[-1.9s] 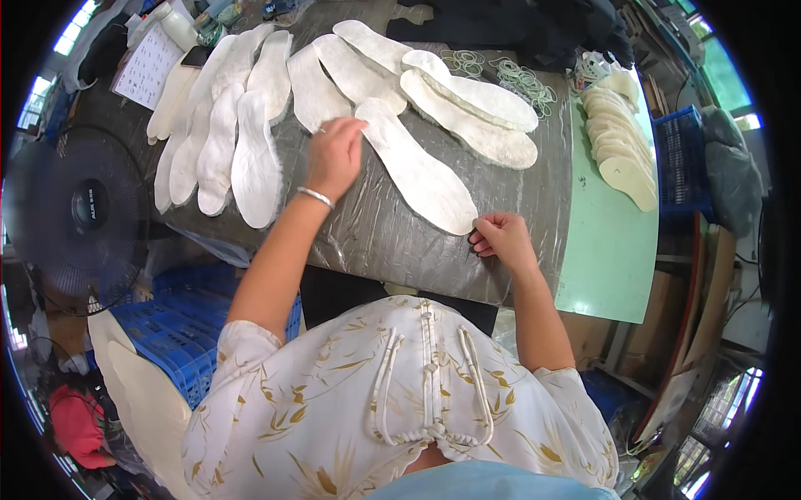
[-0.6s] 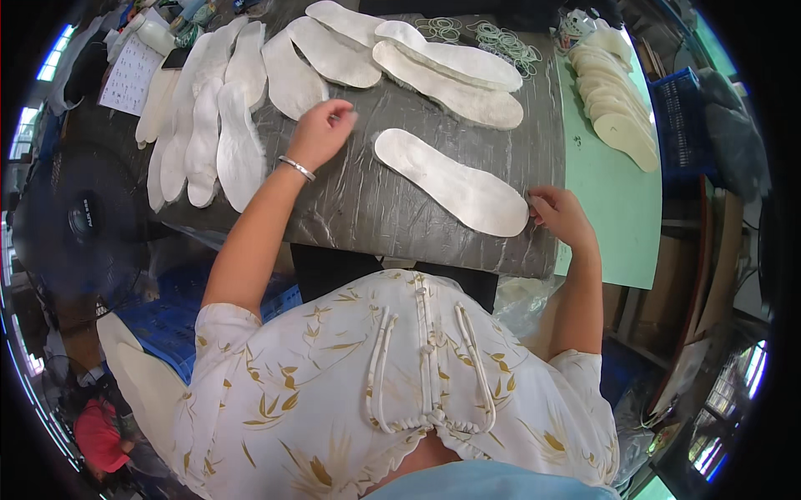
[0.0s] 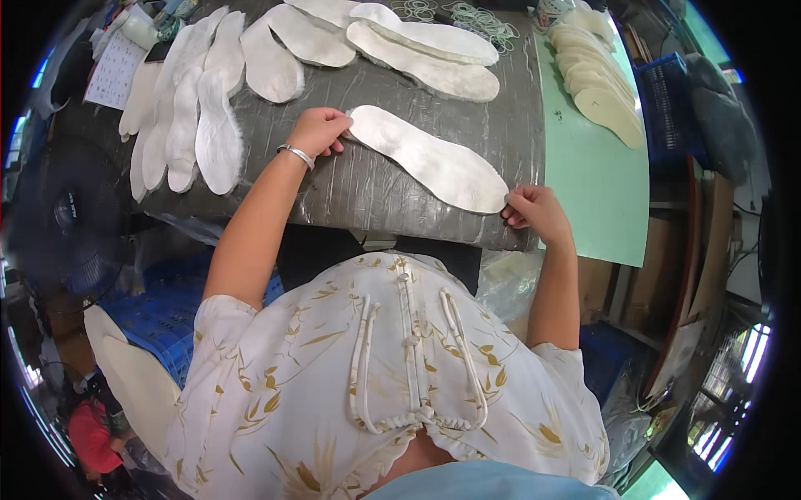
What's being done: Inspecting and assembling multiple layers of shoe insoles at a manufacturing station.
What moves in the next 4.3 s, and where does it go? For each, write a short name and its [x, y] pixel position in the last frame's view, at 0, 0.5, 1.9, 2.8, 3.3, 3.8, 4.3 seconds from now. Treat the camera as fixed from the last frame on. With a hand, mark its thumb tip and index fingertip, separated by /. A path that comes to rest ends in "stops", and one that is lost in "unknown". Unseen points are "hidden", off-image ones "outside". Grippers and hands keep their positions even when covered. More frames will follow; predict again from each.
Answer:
white fleece insole: [429, 160] [411, 158] stops
beige foam insole marked L: hidden hidden [141, 372] [76, 365] [22, 315] [422, 121] [431, 73]
left hand: [348, 120]/[346, 127] [265, 171]/[277, 177] [172, 393]/[168, 390] [55, 397]/[54, 396] unknown
right hand: [512, 195]/[507, 202] [505, 156]/[504, 171] [418, 129]/[421, 130] [280, 230]/[276, 220] unknown

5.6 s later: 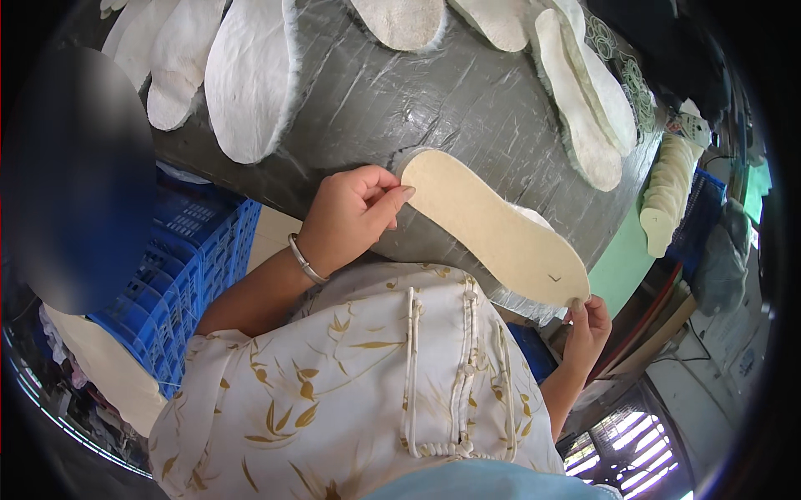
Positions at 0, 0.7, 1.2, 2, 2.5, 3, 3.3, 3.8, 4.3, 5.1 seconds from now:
white fleece insole: [528, 217] [528, 217] [528, 217] [528, 217] [528, 217] [528, 217] [528, 217] [528, 217] [487, 176] [557, 206]
beige foam insole marked L: [497, 231] [491, 226] [486, 230] [477, 237] [475, 234] [473, 234] [467, 230] [467, 228] [495, 220] [542, 279]
left hand: [407, 193]/[402, 197] [404, 195]/[399, 201] [400, 201]/[394, 207] [370, 201]/[365, 203] [366, 198]/[359, 203] [358, 195]/[351, 197] [356, 196]/[349, 200] [385, 199]/[380, 201] [418, 202]/[414, 194] [514, 247]/[521, 204]
right hand: [577, 301]/[578, 299] [576, 299]/[580, 294] [572, 302]/[574, 297] [557, 285]/[553, 280] [550, 273]/[546, 271] [544, 270]/[539, 270] [540, 268]/[540, 267] [547, 269]/[547, 270] [520, 227]/[535, 200] [581, 254]/[583, 229]

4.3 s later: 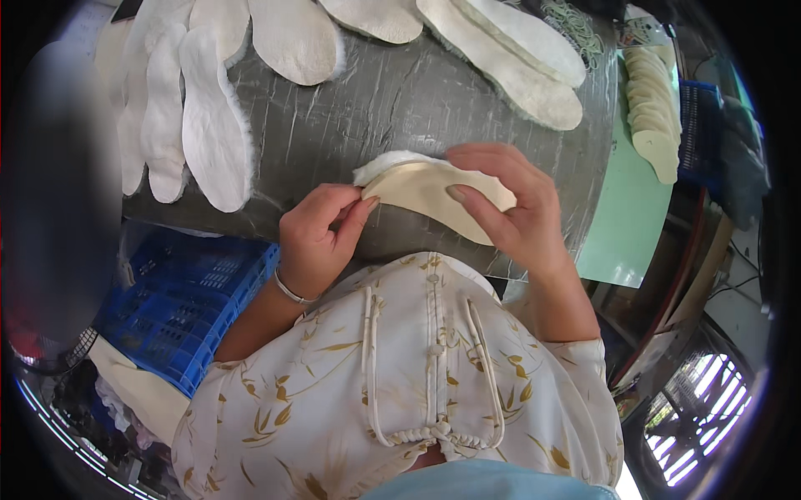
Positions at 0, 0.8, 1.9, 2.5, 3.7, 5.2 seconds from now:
white fleece insole: [407, 159] [460, 153] [434, 156] [454, 186] [446, 209] [485, 230]
beige foam insole marked L: [436, 195] [479, 233] [434, 128] [458, 160] [453, 189] [497, 219]
left hand: [367, 202]/[360, 197] [434, 211]/[429, 170] [311, 94]/[314, 97] [333, 167]/[341, 152] [380, 191]/[392, 178] [478, 227]/[492, 212]
right hand: [459, 193]/[461, 162] [500, 193]/[492, 168] [519, 199]/[521, 182] [526, 218]/[547, 185] [475, 219]/[487, 186] [525, 234]/[521, 210]

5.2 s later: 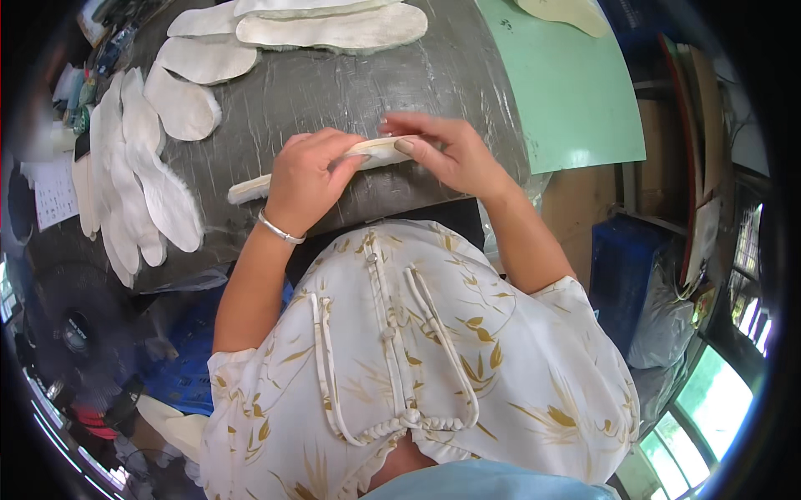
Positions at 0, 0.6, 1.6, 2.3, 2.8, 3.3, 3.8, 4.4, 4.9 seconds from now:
white fleece insole: [369, 161] [369, 129] [327, 104] [244, 144] [257, 177] [309, 148] [298, 134] [347, 124] [300, 160]
beige foam insole marked L: [372, 145] [372, 94] [303, 24] [190, 107] [211, 84] [266, 27] [269, 30] [315, 57] [265, 71]
left hand: [358, 162]/[362, 142] [314, 132]/[314, 119] [287, 114]/[294, 57] [191, 58]/[211, 84] [150, 45]/[172, 50] [243, 36]/[263, 41] [233, 45]/[279, 53] [332, 130]/[318, 75] [263, 106]/[263, 76]
right hand: [411, 143]/[395, 125] [432, 115]/[430, 79] [382, 35]/[389, 16] [243, 71]/[238, 43] [330, 210]/[306, 213] [305, 46]/[300, 27] [304, 42]/[306, 26] [387, 37]/[392, 24] [321, 83]/[315, 63]

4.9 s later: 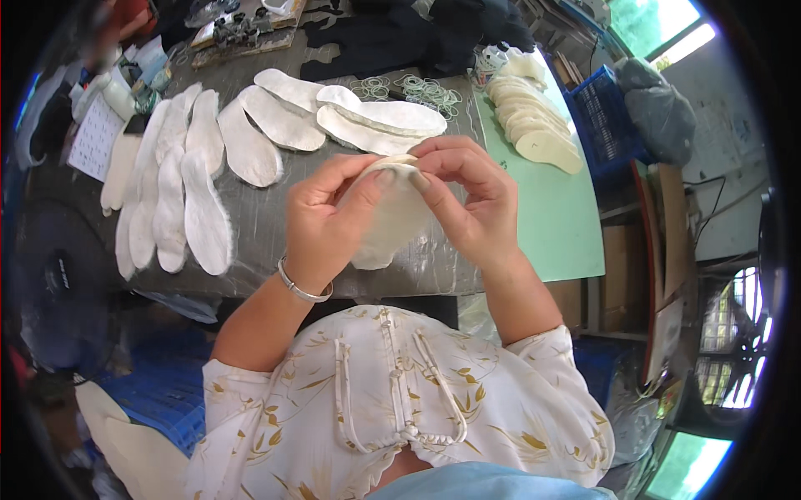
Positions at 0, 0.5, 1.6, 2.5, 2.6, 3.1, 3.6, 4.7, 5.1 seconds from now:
white fleece insole: [393, 217] [368, 197] [357, 186] [367, 187] [367, 187] [371, 201] [365, 189] stops
beige foam insole marked L: [393, 161] [368, 147] [366, 141] [369, 141] [369, 140] [374, 146] [372, 156] stops
left hand: [384, 180]/[384, 163] [326, 162]/[331, 144] [332, 156]/[334, 142] [333, 162]/[337, 147] [328, 163]/[335, 147] [352, 169]/[352, 156] [325, 155]/[337, 145] [332, 157]/[342, 150] [334, 161]/[342, 152]
right hand: [421, 180]/[422, 170] [405, 186]/[406, 171] [383, 179]/[394, 172] [395, 166]/[405, 161] [394, 164]/[406, 161] [394, 168]/[407, 169] [402, 193]/[408, 169] [385, 186]/[393, 165] [390, 186]/[397, 179]

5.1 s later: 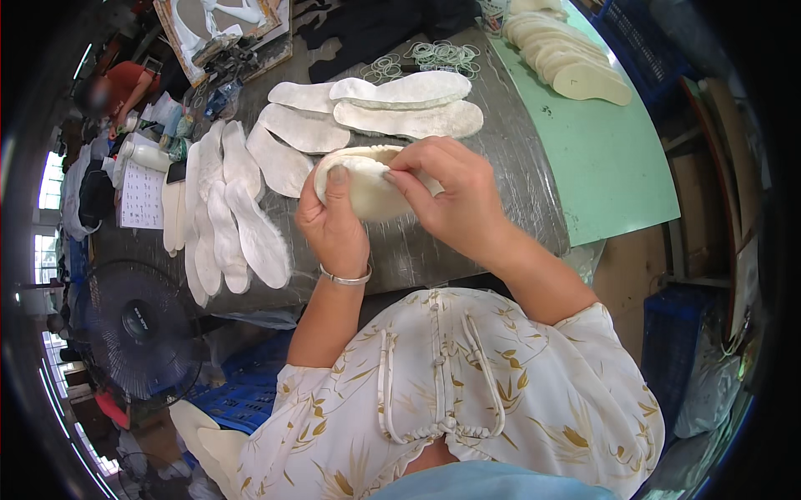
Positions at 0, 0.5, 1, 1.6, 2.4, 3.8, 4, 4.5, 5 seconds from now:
white fleece insole: [373, 191] [386, 198] [383, 209] [379, 204] [379, 197] [401, 182] [396, 171] [436, 172] [426, 161]
beige foam insole marked L: [369, 150] [372, 155] [367, 169] [381, 168] [370, 163] hidden hidden [429, 127] [433, 215]
left hand: [334, 169]/[344, 155] [348, 176]/[348, 155] [353, 181]/[355, 168] [332, 185]/[331, 167] [298, 185]/[302, 165] [378, 169]/[384, 151] [378, 169]/[388, 155] [398, 217]/[400, 206] [403, 200]/[421, 193]
right hand: [398, 177]/[403, 168] [404, 168]/[410, 163] [394, 184]/[395, 170] [416, 184]/[421, 176] [427, 186]/[428, 171] [401, 134]/[399, 123] [412, 100]/[405, 101] [500, 92]/[482, 82] [448, 149]/[431, 130]

